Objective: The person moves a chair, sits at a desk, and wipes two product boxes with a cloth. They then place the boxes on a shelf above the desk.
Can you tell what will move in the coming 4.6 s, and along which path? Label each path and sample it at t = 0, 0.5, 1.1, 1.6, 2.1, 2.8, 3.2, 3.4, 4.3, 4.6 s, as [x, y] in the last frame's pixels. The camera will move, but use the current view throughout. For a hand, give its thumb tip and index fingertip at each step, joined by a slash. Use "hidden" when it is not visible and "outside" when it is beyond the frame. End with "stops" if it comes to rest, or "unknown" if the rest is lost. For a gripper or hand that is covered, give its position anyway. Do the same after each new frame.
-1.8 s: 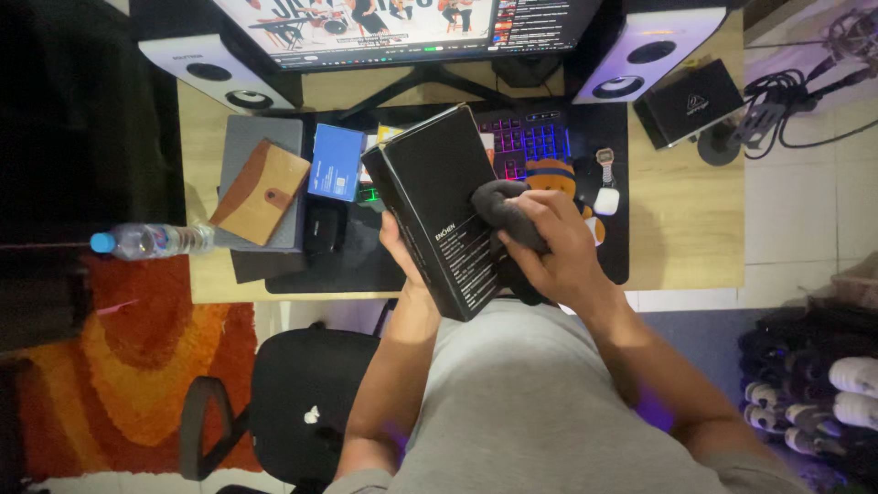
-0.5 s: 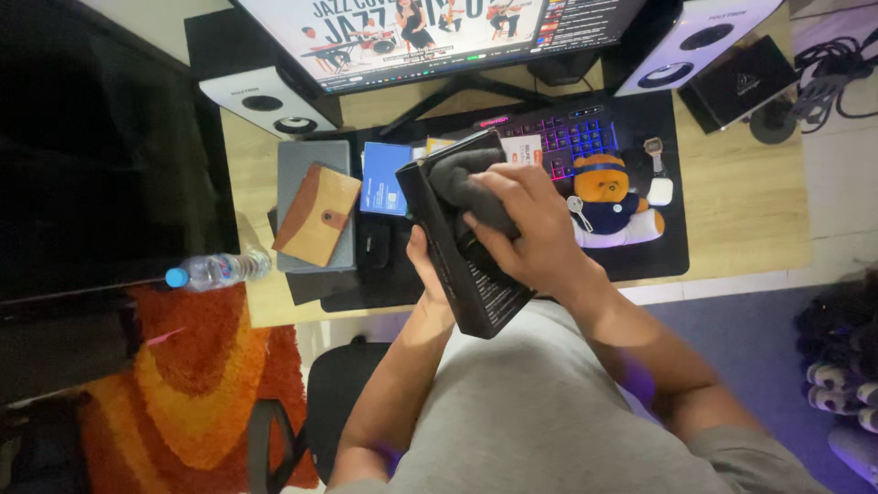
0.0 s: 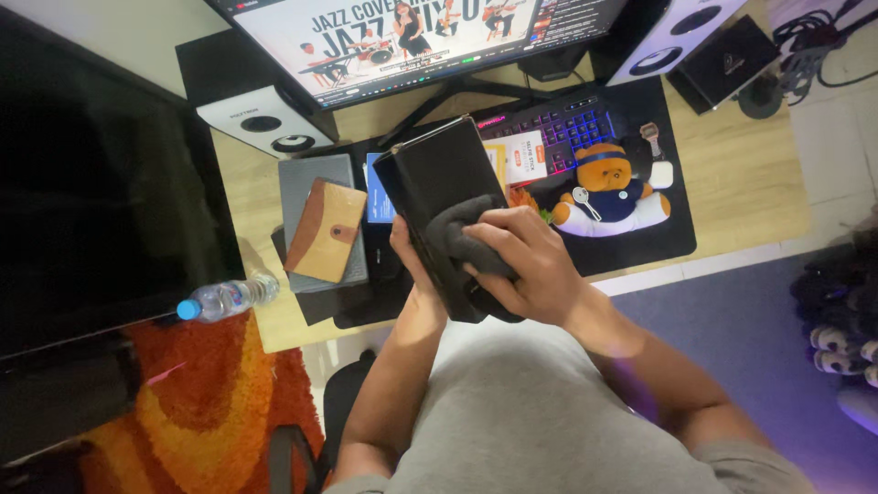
black Enchen product box: [447, 217] [455, 226] [508, 234] [531, 243] [515, 255] [509, 250] [498, 242] [494, 230] [480, 210] [450, 199]
dark grey cloth: [469, 237] [518, 242] [562, 189] [610, 134] [553, 210] [564, 162] [590, 139] [571, 156] [551, 171] [547, 203]
left hand: [388, 223]/[469, 203] [392, 220]/[448, 185] [441, 232]/[500, 196] [477, 249]/[538, 204] [493, 265]/[531, 218] [471, 278]/[515, 189] [446, 230]/[505, 186] [425, 223]/[477, 190] [446, 229]/[448, 183] [408, 215]/[441, 181]
right hand: [470, 266]/[471, 228] [514, 263]/[519, 227] [556, 206]/[565, 171] [604, 137]/[612, 96] [579, 224]/[539, 189] [572, 176]/[545, 148] [589, 140]/[581, 111] [573, 152]/[575, 109] [540, 162]/[540, 133] [537, 194]/[534, 165]

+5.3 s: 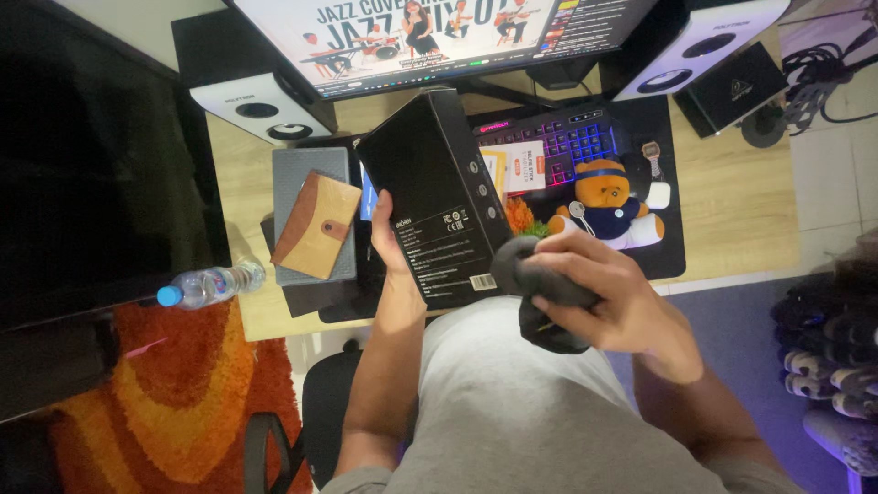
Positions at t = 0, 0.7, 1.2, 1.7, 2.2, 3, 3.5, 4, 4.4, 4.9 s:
black Enchen product box: [434, 199] [464, 231] [477, 249] [469, 220] [452, 189] [440, 180] [438, 172] [420, 174] [400, 198] [393, 267]
dark grey cloth: [540, 285] [523, 246] [539, 168] [526, 171] [529, 227] [513, 203] [473, 241] [461, 272] [478, 256] [473, 268]
left hand: [383, 191]/[423, 167] [416, 202]/[452, 195] [428, 209]/[477, 202] [420, 199]/[474, 191] [403, 183]/[462, 182] [395, 186]/[446, 166] [385, 186]/[420, 162] [372, 183]/[419, 160] [362, 198]/[398, 182] [362, 229]/[406, 215]
right hand: [537, 305]/[527, 268] [524, 269]/[515, 229] [532, 182]/[533, 139] [519, 187]/[516, 149] [521, 241]/[506, 207] [498, 234]/[504, 209] [469, 271]/[461, 246] [452, 296]/[443, 274] [452, 278]/[455, 248] [415, 288]/[418, 251]

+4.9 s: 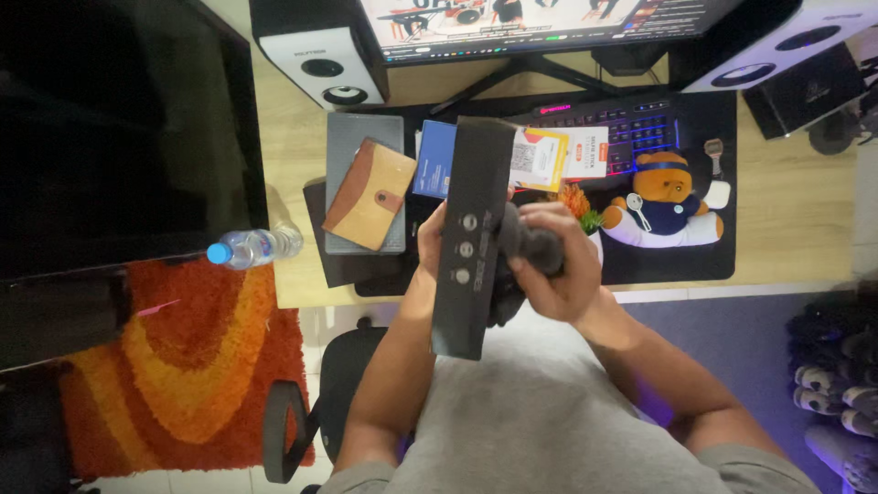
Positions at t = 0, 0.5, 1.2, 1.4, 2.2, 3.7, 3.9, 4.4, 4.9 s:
black Enchen product box: [473, 237] [441, 276] [374, 283] [377, 281] [432, 273] [218, 88] [207, 67] [187, 69] [193, 120]
dark grey cloth: [525, 254] [525, 192] [500, 233] [538, 223] stops
left hand: [447, 194]/[494, 186] [417, 216]/[452, 194] [347, 257]/[412, 219] [356, 246]/[413, 215] [412, 235]/[461, 205] [222, 176]/[239, 145] [230, 158]/[241, 133] [226, 143]/[196, 137] [219, 148]/[171, 149]
right hand: [516, 256]/[530, 218] [497, 190]/[511, 165] [473, 240]/[488, 212] [472, 246]/[489, 213] [464, 230]/[416, 163] [227, 79]/[197, 15] [201, 58]/outside [177, 64]/[142, 2] [206, 117]/[172, 72]

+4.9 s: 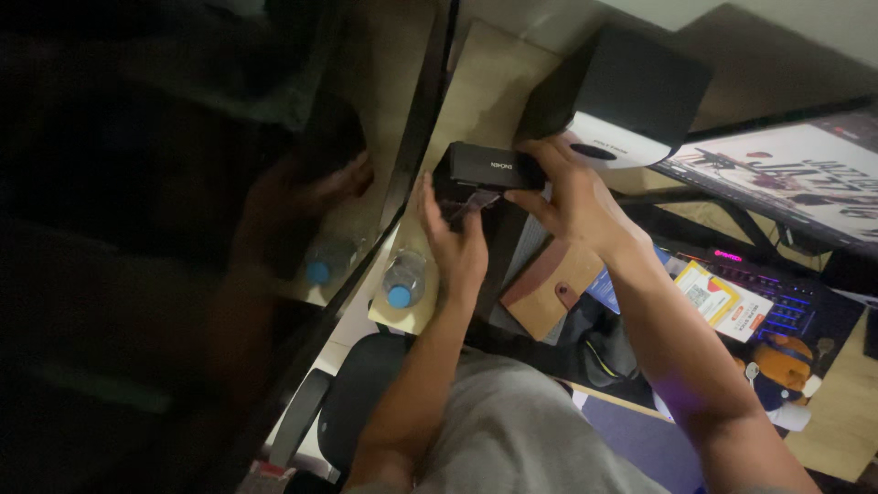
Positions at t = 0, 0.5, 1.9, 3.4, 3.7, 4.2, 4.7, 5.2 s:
black Enchen product box: [484, 178] [478, 195] [495, 164] [532, 38] [533, 17] [535, 2] outside outside
left hand: [473, 204]/[426, 172] [480, 211]/[427, 184] [488, 183]/[445, 172] [526, 61]/[488, 64] [527, 42]/[487, 47] [528, 25]/[493, 31] [535, 13]/[504, 8] outside
right hand: [514, 200]/[520, 145] [507, 219]/[512, 167] [526, 194]/[536, 140] [564, 67]/[574, 12] [560, 47]/outside [563, 32]/outside [567, 15]/outside [566, 5]/outside

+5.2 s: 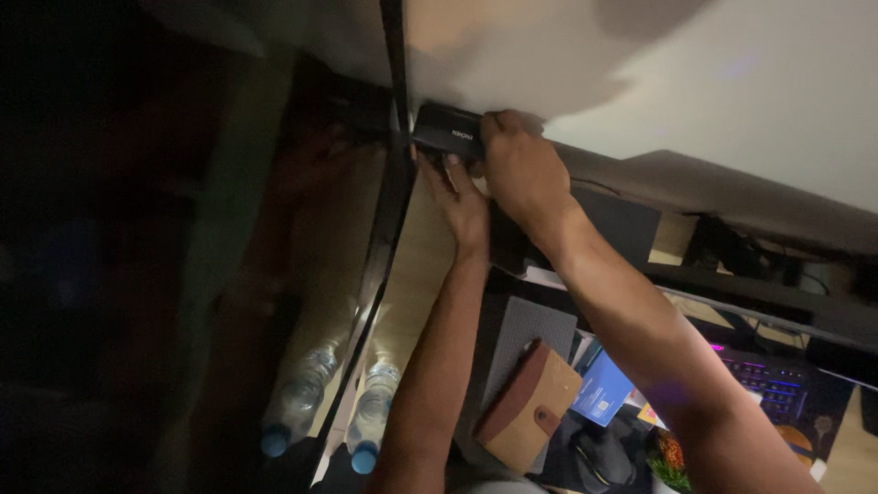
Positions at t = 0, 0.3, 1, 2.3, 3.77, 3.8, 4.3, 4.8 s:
black Enchen product box: [450, 133] [449, 131] [452, 126] [440, 117] [473, 134] [475, 135] [502, 146] [513, 152]
left hand: [452, 157]/[421, 148] [454, 152]/[419, 146] [456, 148]/[420, 143] [453, 144]/[418, 137] [451, 166]/[430, 142] [453, 167]/[432, 141] [473, 170]/[456, 150] [480, 177]/[469, 154]
right hand: [480, 165]/[489, 129] [483, 159]/[487, 122] [492, 153]/[495, 123] [479, 146]/[477, 107] [511, 143]/[511, 139] [510, 143]/[511, 140] [530, 130]/[543, 143] [544, 131]/[554, 144]

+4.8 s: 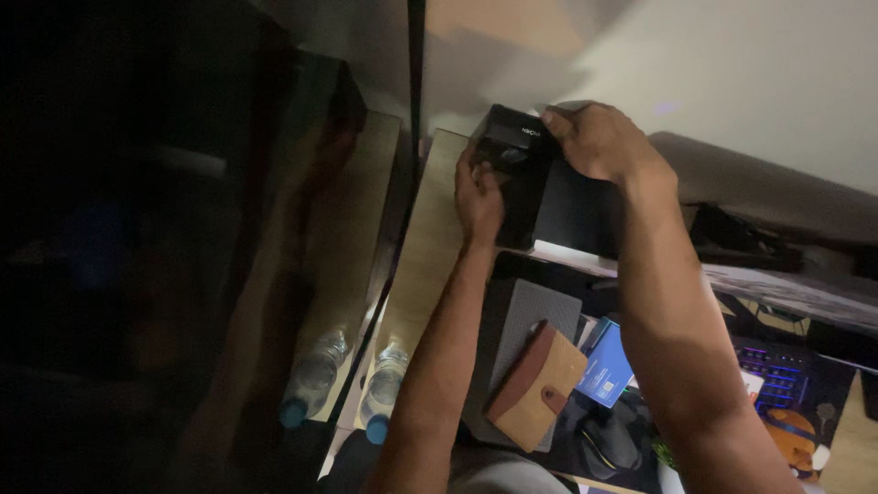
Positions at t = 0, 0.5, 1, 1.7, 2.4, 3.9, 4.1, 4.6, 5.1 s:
black Enchen product box: [516, 140] [520, 143] [528, 161] stops
yellow and white QR code card: [656, 392] [656, 392] [656, 392] [656, 392] [656, 392] [662, 421] [672, 436] [725, 476] [763, 488]
left hand: [484, 165]/[472, 142] [490, 174]/[475, 146] [461, 216]/[438, 189] [532, 374]/[518, 337] [646, 459]/[640, 419] [686, 475]/[674, 469] outside outside outside
right hand: [545, 112]/[556, 126] [556, 120]/[559, 124] [591, 191]/[596, 169] [724, 448]/[721, 415] outside outside outside outside outside

